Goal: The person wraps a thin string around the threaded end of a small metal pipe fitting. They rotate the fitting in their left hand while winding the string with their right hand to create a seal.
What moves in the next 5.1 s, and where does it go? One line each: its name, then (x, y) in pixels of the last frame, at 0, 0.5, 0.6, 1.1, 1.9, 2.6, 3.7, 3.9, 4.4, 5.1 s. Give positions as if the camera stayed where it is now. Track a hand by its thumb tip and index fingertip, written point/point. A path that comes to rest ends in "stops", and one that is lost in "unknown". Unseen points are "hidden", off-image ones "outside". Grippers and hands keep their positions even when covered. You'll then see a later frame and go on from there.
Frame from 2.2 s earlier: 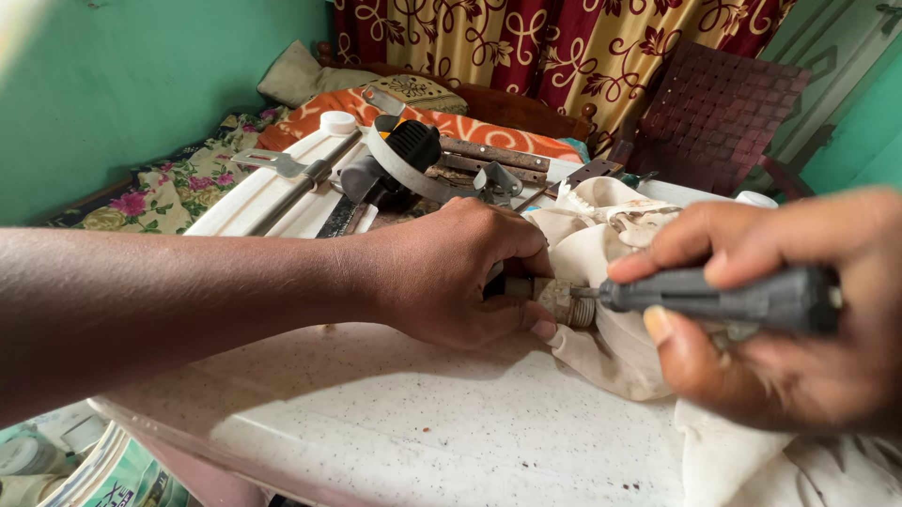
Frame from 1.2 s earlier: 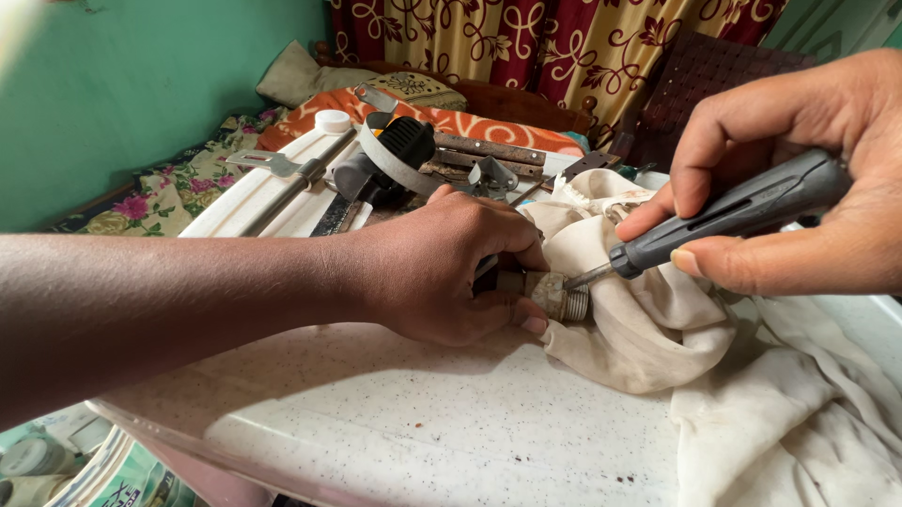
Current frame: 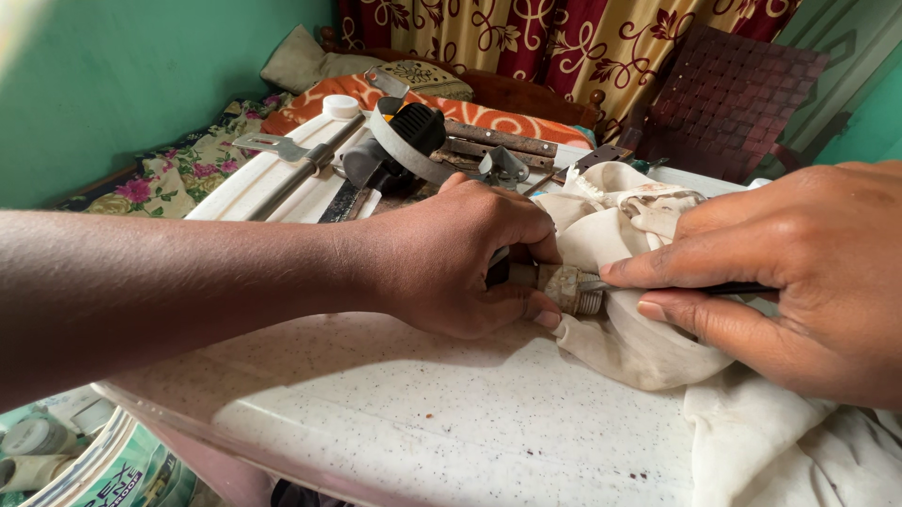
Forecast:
black-handled screwdriver: (712, 289) (628, 255) (629, 252) (692, 268) (704, 310) (670, 279) (726, 283) (708, 316) (679, 290) (662, 300)
right hand: (651, 314)/(616, 288) (649, 278)/(640, 286) (647, 281)/(634, 286) (634, 302)/(598, 286) (641, 333)/(603, 302) (662, 323)/(605, 286) (670, 296)/(633, 255) (659, 334)/(617, 294) (690, 346)/(614, 283) (643, 323)/(614, 292)

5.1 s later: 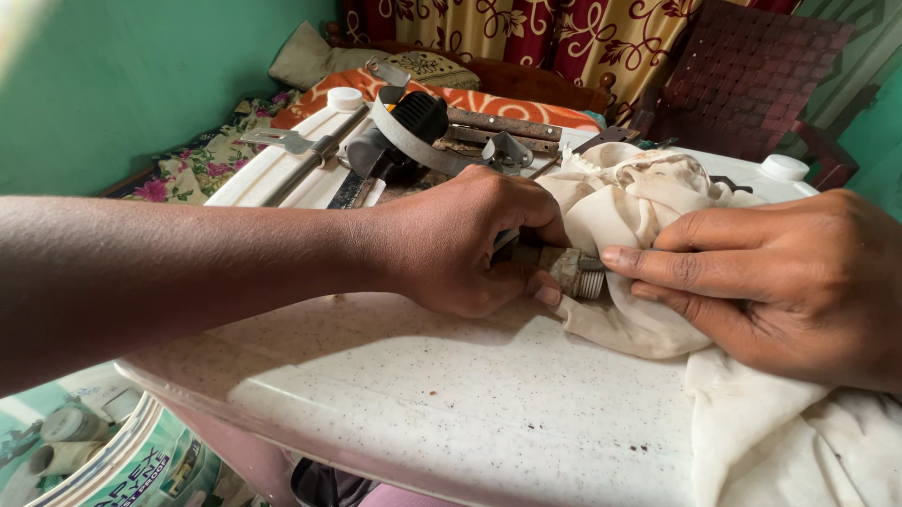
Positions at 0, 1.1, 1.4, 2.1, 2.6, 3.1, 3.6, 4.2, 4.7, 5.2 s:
threaded pipe fitting: (564, 269) (571, 279) (575, 274) (556, 210) (562, 211) (552, 209) (558, 177) (551, 159) (533, 183) (535, 142)
black-handled screwdriver: (662, 275) (700, 188) (680, 229) (684, 238) (684, 238) hidden hidden hidden hidden hidden
left hand: (544, 303)/(547, 257) (545, 330)/(553, 265) (552, 325)/(556, 255) (545, 252)/(524, 204) (555, 255)/(531, 207) (549, 249)/(523, 207) (552, 218)/(525, 181) (545, 201)/(526, 165) (537, 230)/(522, 147) (556, 174)/(499, 170)
right hand: (644, 298)/(614, 268) (669, 201)/(633, 151) (636, 238)/(617, 191) (608, 240)/(602, 204) (603, 234)/(604, 216) (595, 213)/(589, 209) (622, 163)/(637, 156) (601, 194)/(600, 160) (608, 192)/(597, 177) (606, 164)/(622, 159)

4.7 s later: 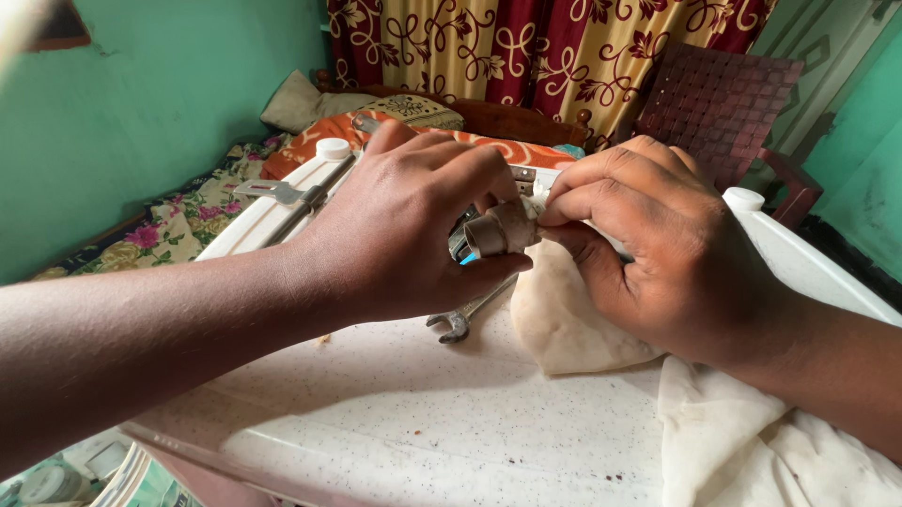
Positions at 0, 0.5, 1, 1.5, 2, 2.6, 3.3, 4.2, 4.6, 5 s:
threaded pipe fitting: (505, 230) (503, 194) (494, 161) (494, 155) (503, 150) (523, 182) (527, 191) (521, 177) (521, 183) (522, 224)
thin string: hidden hidden (539, 196) (545, 205) (552, 209) (558, 241) (552, 252) (555, 244) (560, 248) (563, 266)
left hand: (511, 271)/(492, 199) (523, 222)/(473, 219) (498, 184)/(446, 210) (494, 165)/(463, 194) (498, 170)/(493, 180) (519, 212)/(521, 173) (520, 223)/(519, 186) (515, 205)/(525, 168) (508, 210)/(513, 177) (514, 252)/(499, 234)
right hand: (573, 235)/(560, 223) (566, 212)/(577, 209) (569, 212)/(578, 205) (573, 227)/(579, 210) (586, 252)/(566, 227) (584, 236)/(579, 182) (582, 249)/(598, 190) (598, 253)/(580, 202) (601, 261)/(589, 203) (586, 269)/(583, 217)

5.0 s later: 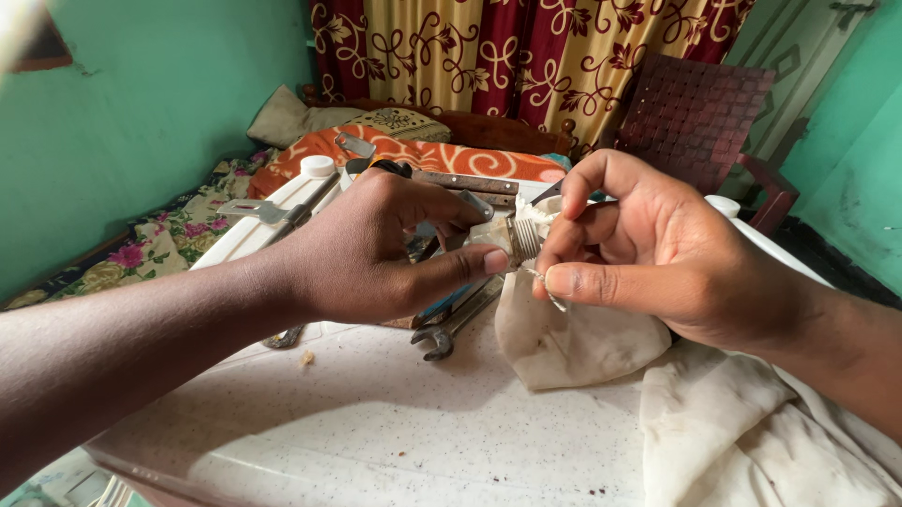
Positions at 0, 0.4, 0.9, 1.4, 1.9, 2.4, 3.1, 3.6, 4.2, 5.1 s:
threaded pipe fitting: (502, 238) (500, 344) (503, 312) (496, 315) (497, 315) (505, 309) (488, 311) (494, 314) (503, 303) (508, 293)
thin string: (543, 279) (518, 283) (518, 262) (509, 262) (512, 262) (515, 261) (502, 252) (513, 253) (519, 252) (518, 243)
left hand: (493, 267)/(481, 247) (496, 264)/(492, 215) (500, 280)/(506, 261) (491, 282)/(491, 264) (491, 289)/(490, 270) (501, 293)/(490, 279) (482, 266)/(480, 255) (491, 258)/(485, 255) (476, 267)/(479, 262) (491, 248)/(498, 243)
right hand: (564, 282)/(560, 230) (549, 281)/(548, 228) (544, 261)/(552, 216) (537, 272)/(543, 193) (531, 279)/(554, 207) (524, 304)/(558, 218) (536, 281)/(550, 213) (528, 279)/(539, 186) (554, 263)/(568, 189) (534, 276)/(545, 188)

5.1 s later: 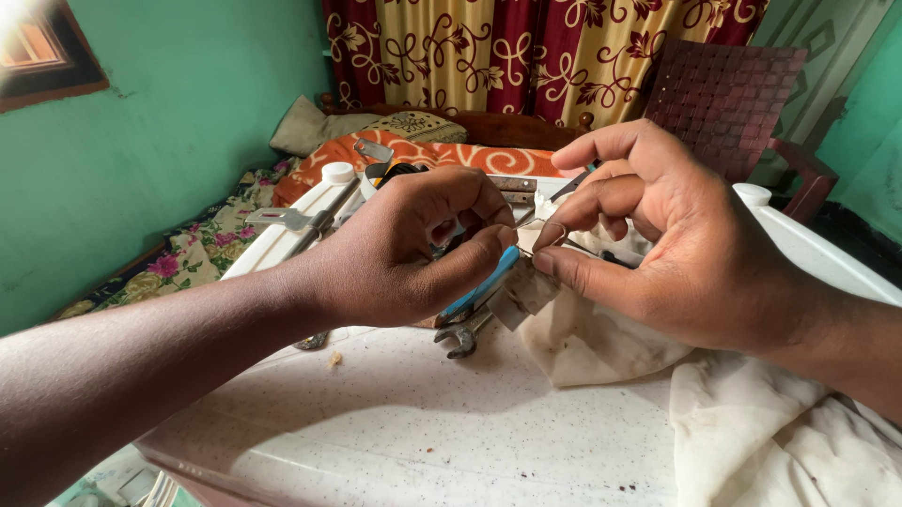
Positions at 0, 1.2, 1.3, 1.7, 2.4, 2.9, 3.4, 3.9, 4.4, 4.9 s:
threaded pipe fitting: (523, 292) (512, 279) (514, 279) (521, 277) (499, 255) (495, 230) (496, 226) (513, 232) (513, 227) (504, 174)
thin string: (531, 242) (543, 235) (545, 236) (545, 211) (542, 246) (539, 233) (532, 237) (543, 240) (548, 248) (546, 216)
left hand: (505, 248)/(511, 242) (491, 237)/(483, 222) (492, 234)/(484, 219) (513, 223)/(504, 215) (521, 300)/(505, 236) (514, 271)/(491, 215) (509, 265)/(472, 224) (523, 270)/(515, 231) (516, 258)/(504, 234) (505, 222)/(513, 151)
right hand: (548, 274)/(556, 186) (563, 277)/(594, 217) (563, 273)/(593, 217) (559, 251)/(604, 197) (545, 287)/(534, 232) (551, 265)/(548, 235) (550, 269)/(540, 232) (563, 262)/(572, 247) (561, 267)/(590, 254) (617, 245)/(602, 221)

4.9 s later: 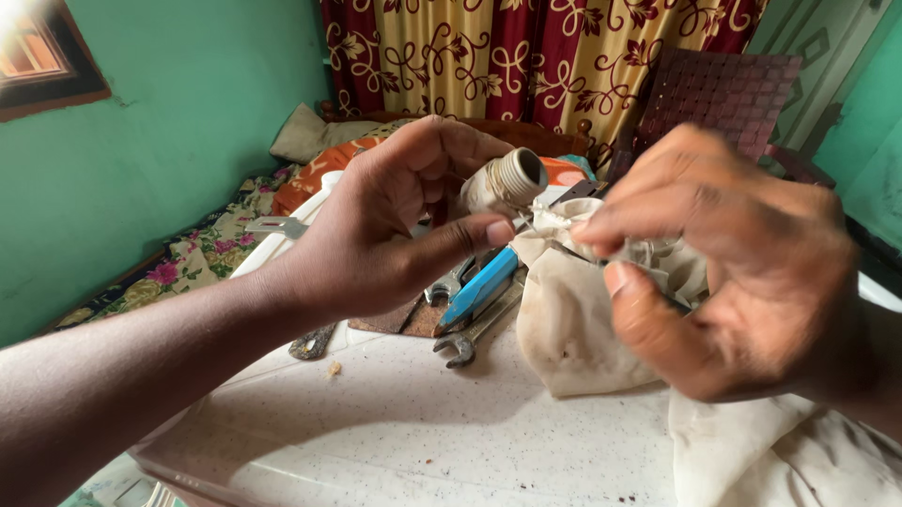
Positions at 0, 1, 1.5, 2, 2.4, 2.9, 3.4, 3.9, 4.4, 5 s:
threaded pipe fitting: (500, 184) (506, 227) (486, 250) (482, 264) (481, 277) (480, 284) (477, 261) (476, 227) (467, 199) (449, 160)
thin string: (543, 225) (535, 275) (514, 286) (516, 288) (521, 287) (525, 291) (517, 290) (524, 300) (524, 290) (523, 279)
left hand: (501, 232)/(510, 162) (507, 272)/(517, 201) (521, 312)/(507, 224) (519, 330)/(504, 248) (515, 356)/(515, 261) (510, 368)/(516, 271) (521, 342)/(518, 263) (516, 273)/(526, 270) (507, 239)/(467, 258) (486, 196)/(479, 223)
right hand: (612, 254)/(597, 231) (560, 287)/(557, 270) (549, 306)/(524, 281) (546, 305)/(529, 273) (554, 299)/(546, 266) (562, 250)/(563, 240) (550, 326)/(553, 305) (559, 312)/(557, 290) (552, 293)/(554, 270) (562, 299)/(563, 286)

